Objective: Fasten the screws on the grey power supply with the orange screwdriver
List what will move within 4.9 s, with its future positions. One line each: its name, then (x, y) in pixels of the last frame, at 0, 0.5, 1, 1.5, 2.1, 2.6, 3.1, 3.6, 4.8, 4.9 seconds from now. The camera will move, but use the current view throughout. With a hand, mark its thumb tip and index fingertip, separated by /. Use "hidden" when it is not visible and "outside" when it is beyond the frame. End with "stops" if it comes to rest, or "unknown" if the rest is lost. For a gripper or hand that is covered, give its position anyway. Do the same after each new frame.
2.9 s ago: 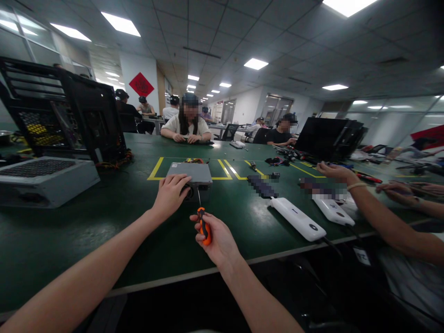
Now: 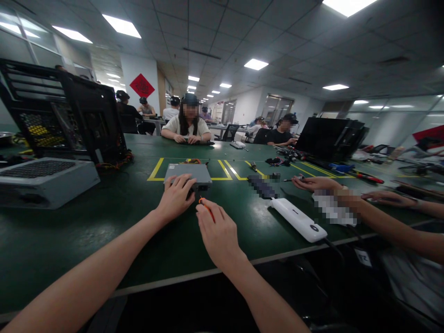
right hand: (202, 216)/(194, 207) (205, 215)/(203, 207) (196, 223)/(193, 214) (200, 222)/(194, 212) (201, 214)/(199, 206) (204, 211)/(201, 202) (200, 210)/(194, 201) (199, 212)/(195, 206) (195, 219)/(191, 210) (196, 217)/(195, 208)

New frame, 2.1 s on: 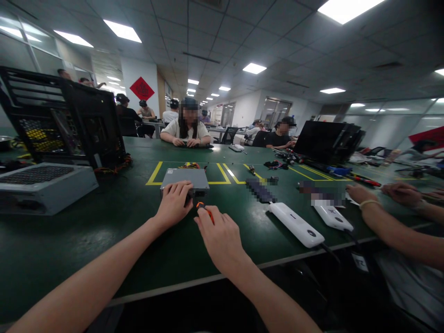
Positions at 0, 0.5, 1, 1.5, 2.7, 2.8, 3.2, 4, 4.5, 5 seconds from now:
orange and black screwdriver: (203, 208) (203, 206) (197, 207) (198, 207) (197, 213) (200, 210) (198, 210) (206, 215) (202, 218) (199, 223)
right hand: (199, 221)/(197, 213) (201, 218)/(199, 209) (198, 218)/(192, 209) (197, 219)/(193, 213) (192, 226)/(189, 217) (193, 225)/(193, 215) (191, 224)/(191, 213) (203, 227)/(199, 225) (198, 231)/(193, 227) (196, 232)/(187, 228)

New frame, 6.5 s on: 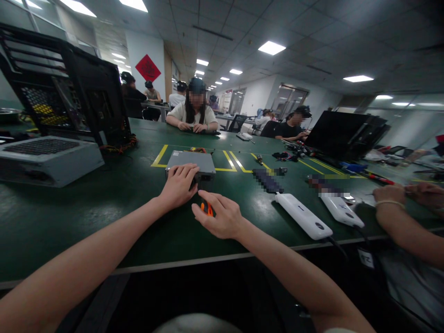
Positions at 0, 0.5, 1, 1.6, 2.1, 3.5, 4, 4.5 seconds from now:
right hand: (200, 219)/(193, 208) (198, 219)/(194, 209) (202, 214)/(192, 210) (203, 210)/(195, 205) (200, 212)/(189, 208) (206, 208)/(199, 202) stops

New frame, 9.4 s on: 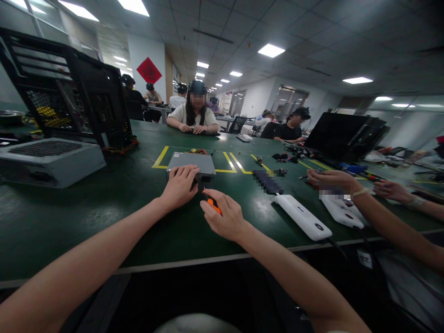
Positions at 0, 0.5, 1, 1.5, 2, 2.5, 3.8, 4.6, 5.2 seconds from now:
orange and black screwdriver: (211, 202) (214, 198) (212, 198) (210, 198) (205, 202) (203, 204) (202, 208) stops
right hand: (209, 208)/(202, 204) (210, 206)/(203, 201) (209, 207)/(203, 202) (206, 211)/(201, 204) (201, 223)/(197, 212) (201, 226)/(195, 210) (195, 232)/(194, 213) (193, 236)/(197, 213) (194, 237)/(198, 211)

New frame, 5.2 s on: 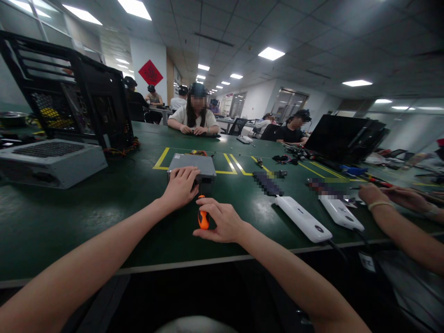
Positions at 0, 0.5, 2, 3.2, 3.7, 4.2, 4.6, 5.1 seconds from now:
orange and black screwdriver: (203, 210) (202, 209) (203, 211) (211, 194) (215, 189) (205, 196) (205, 198) (207, 200)
right hand: (194, 237)/(198, 212) (197, 234)/(194, 215) (195, 236)/(198, 214) (211, 202)/(214, 198) (215, 194)/(213, 187) (206, 214)/(202, 203) (207, 213)/(201, 204) (207, 213)/(204, 202)

